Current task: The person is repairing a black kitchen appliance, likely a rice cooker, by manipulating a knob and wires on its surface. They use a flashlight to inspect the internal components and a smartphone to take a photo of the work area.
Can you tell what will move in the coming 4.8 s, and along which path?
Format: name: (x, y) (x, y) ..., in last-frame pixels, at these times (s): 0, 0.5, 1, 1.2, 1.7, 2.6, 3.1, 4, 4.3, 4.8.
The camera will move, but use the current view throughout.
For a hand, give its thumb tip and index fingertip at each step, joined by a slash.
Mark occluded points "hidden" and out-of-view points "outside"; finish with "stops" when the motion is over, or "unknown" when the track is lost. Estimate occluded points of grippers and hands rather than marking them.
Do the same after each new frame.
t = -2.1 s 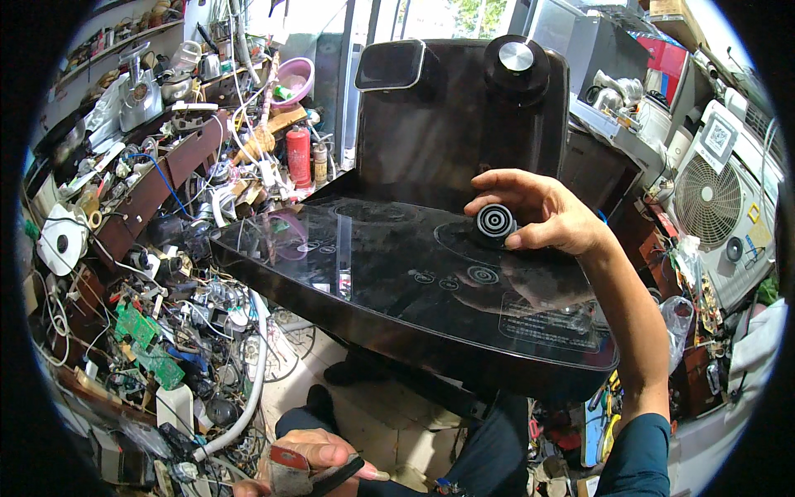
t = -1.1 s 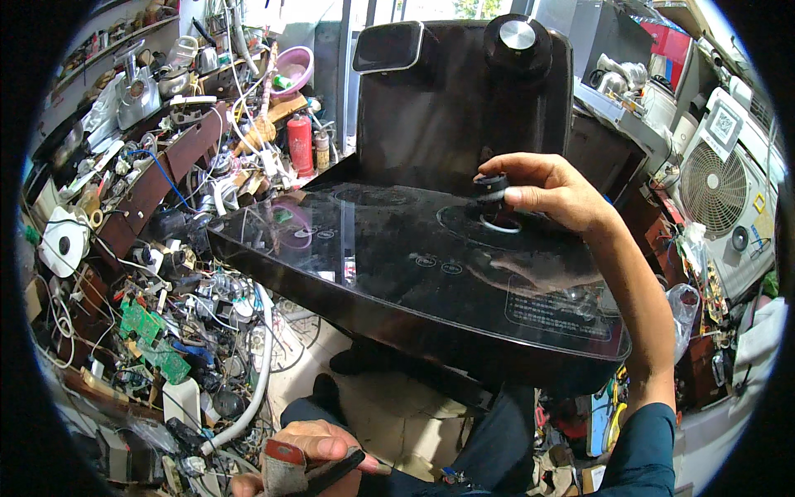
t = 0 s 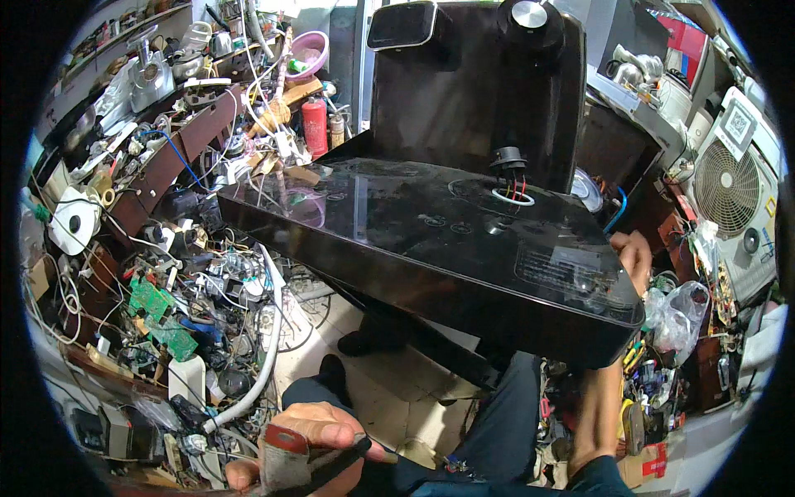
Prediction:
smartphone in a worn red-brown flip case: (309, 466) (329, 457) (332, 462) (330, 464) (328, 464) (295, 475) (306, 463) (312, 459) (288, 467) outside
left hand: (285, 496)/(286, 406) (241, 440)/(347, 412) (279, 477)/(292, 414) (275, 475)/(310, 412) (253, 466)/(336, 423) (270, 441)/(320, 446) (272, 473)/(298, 425) (279, 482)/(305, 418) (288, 483)/(315, 421) outside/(301, 451)
right hand: (629, 245)/(631, 230) (537, 305)/(542, 298) (534, 309)/(538, 303) (533, 311)/(537, 305) (533, 312)/(538, 307) (530, 313)/(535, 309) (529, 314)/(535, 310) (528, 323)/(534, 319) (524, 320)/(531, 316) (512, 315)/(518, 304)

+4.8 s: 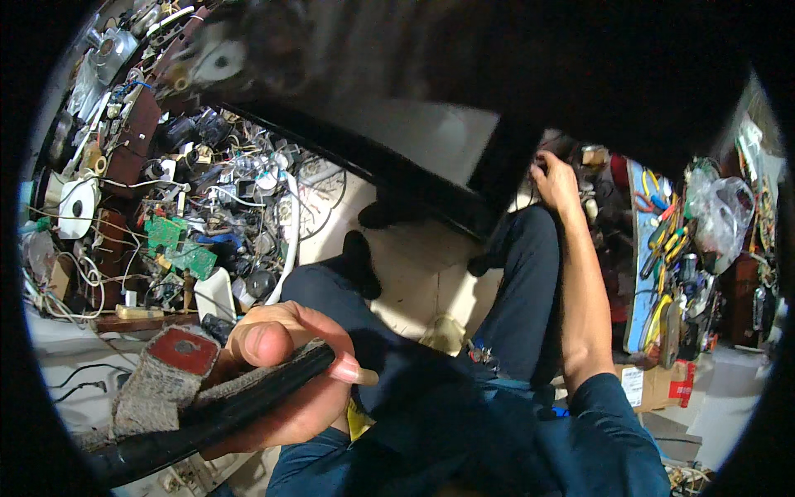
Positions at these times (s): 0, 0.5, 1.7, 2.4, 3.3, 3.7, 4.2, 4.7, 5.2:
smartphone in a worn red-brown flip case: (199, 410) outside (315, 483) (257, 487) (297, 452) (261, 374) (243, 369) (268, 375) (291, 369)
left hand: (232, 435)/(219, 349) outside/(324, 442) outside/(291, 429) outside/(249, 420) (208, 408)/(262, 434) (237, 325)/(269, 385) (187, 352)/(276, 327) (205, 369)/(290, 329) (236, 358)/(326, 328)
right hand: (534, 166)/(540, 154) (522, 168)/(531, 165) (534, 171)/(540, 161) (529, 171)/(535, 161) (595, 159)/(605, 142) outside outside outside outside

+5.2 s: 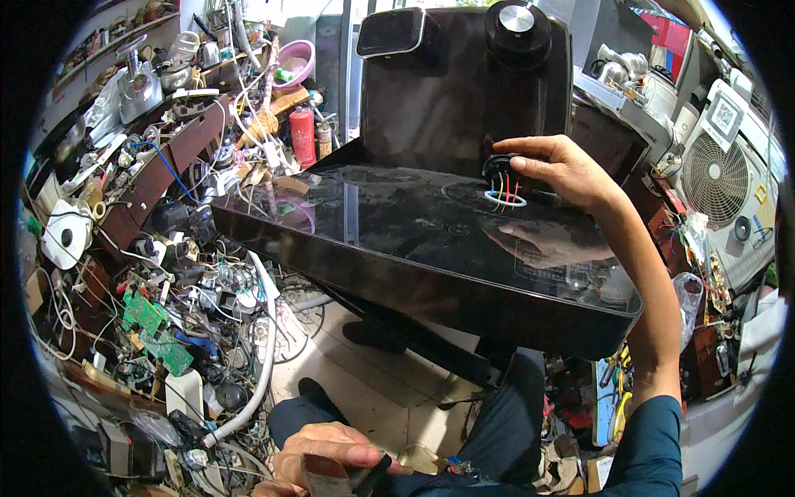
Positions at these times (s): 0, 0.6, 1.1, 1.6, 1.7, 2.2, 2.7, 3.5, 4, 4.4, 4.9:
smartphone in a worn red-brown flip case: (340, 482) (326, 490) (289, 488) (320, 482) (321, 481) (321, 487) (293, 479) (312, 480) (304, 482) (307, 482) (312, 481)
left hand: (284, 473)/(368, 450) (245, 490)/(316, 446) (214, 489)/(319, 442) (234, 489)/(346, 429) (258, 493)/(333, 420) (316, 445)/(378, 478) (253, 450)/(289, 443) (235, 487)/(329, 432) (300, 471)/(258, 430) (288, 469)/(289, 423) (228, 488)/(348, 442)
right hand: (510, 163)/(496, 151) (617, 228)/(621, 211) (543, 293)/(537, 286) (547, 303)/(533, 299) (546, 304)/(532, 301) (539, 304)/(531, 302) (534, 302)/(537, 295) (524, 175)/(513, 145) (511, 173)/(497, 151) (508, 163)/(496, 147) (510, 170)/(496, 144)

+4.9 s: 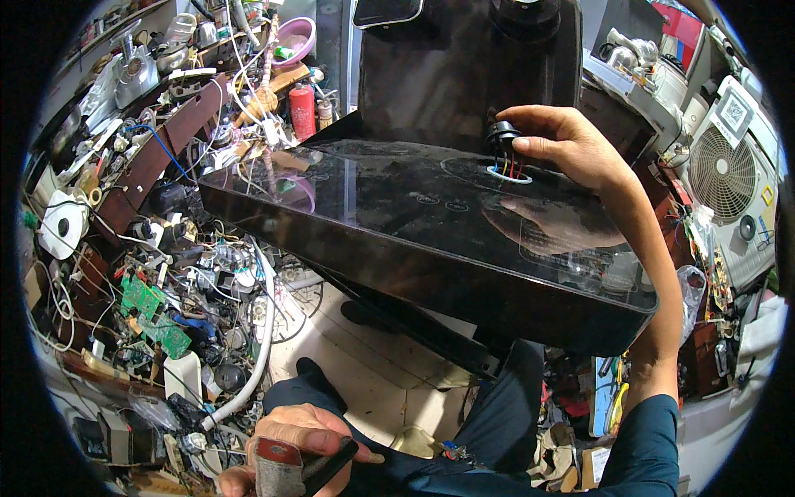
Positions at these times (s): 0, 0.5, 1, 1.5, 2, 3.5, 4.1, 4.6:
smartphone in a worn red-brown flip case: (298, 475) (305, 477) outside outside outside hidden outside outside
left hand: (215, 481)/(335, 434) (224, 471)/(325, 450) outside/(339, 488) outside outside unknown
right hand: (513, 145)/(498, 118) (624, 181)/(630, 160) (521, 291)/(528, 278) (510, 295)/(511, 286) (508, 296)/(509, 287) (589, 338)/(597, 325) (580, 332)/(588, 319) (535, 290)/(539, 278)

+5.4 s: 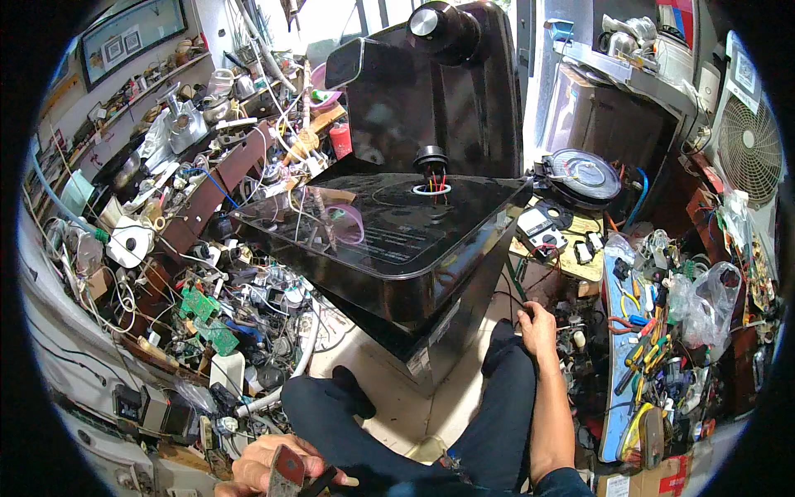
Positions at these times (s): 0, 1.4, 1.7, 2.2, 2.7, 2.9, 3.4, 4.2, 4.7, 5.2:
smartphone in a worn red-brown flip case: (294, 481) (286, 491) outside hidden hidden hidden hidden hidden outside outside
left hand: (245, 485)/(289, 467) outside/(231, 482) outside/(227, 496) unknown
right hand: (522, 313)/(528, 305) (521, 312)/(527, 303) (518, 313)/(522, 304) (522, 310)/(527, 301) (519, 303)/(524, 297) (527, 294)/(531, 288) (515, 298)/(522, 290) (537, 298)/(542, 291) (534, 317)/(539, 302) (390, 434)/(382, 420)

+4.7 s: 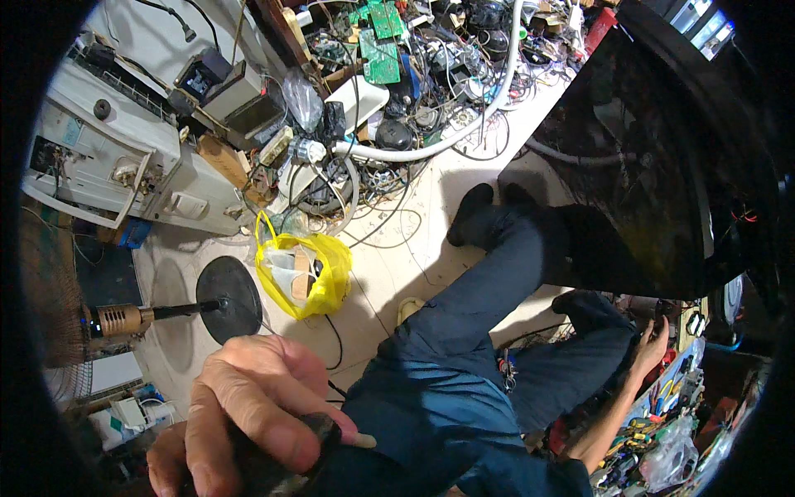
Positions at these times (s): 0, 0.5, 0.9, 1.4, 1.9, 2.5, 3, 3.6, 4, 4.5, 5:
smartphone in a worn red-brown flip case: (276, 468) (235, 409) (260, 310) (336, 329) (617, 412) (614, 398) (677, 407) (666, 365) (615, 228) (546, 253) (565, 261)
left hand: (272, 466)/(224, 453) (247, 416)/(232, 383) (254, 330)/(283, 278) (328, 253)/(416, 250) (672, 284)/(597, 428) (642, 315)/(622, 386) (729, 361)/(650, 403) (688, 351)/(637, 392) (626, 214)/(607, 288) (581, 234)/(566, 283) (596, 229)/(592, 283)
right hand: (654, 322)/(665, 317) (483, 289)/(485, 269) (456, 247)/(453, 229) (496, 308)/(507, 289) (616, 329)/(629, 314) (645, 308)/(654, 305) (645, 313)/(653, 311) (646, 321)/(653, 319) (670, 339)/(678, 339) unknown

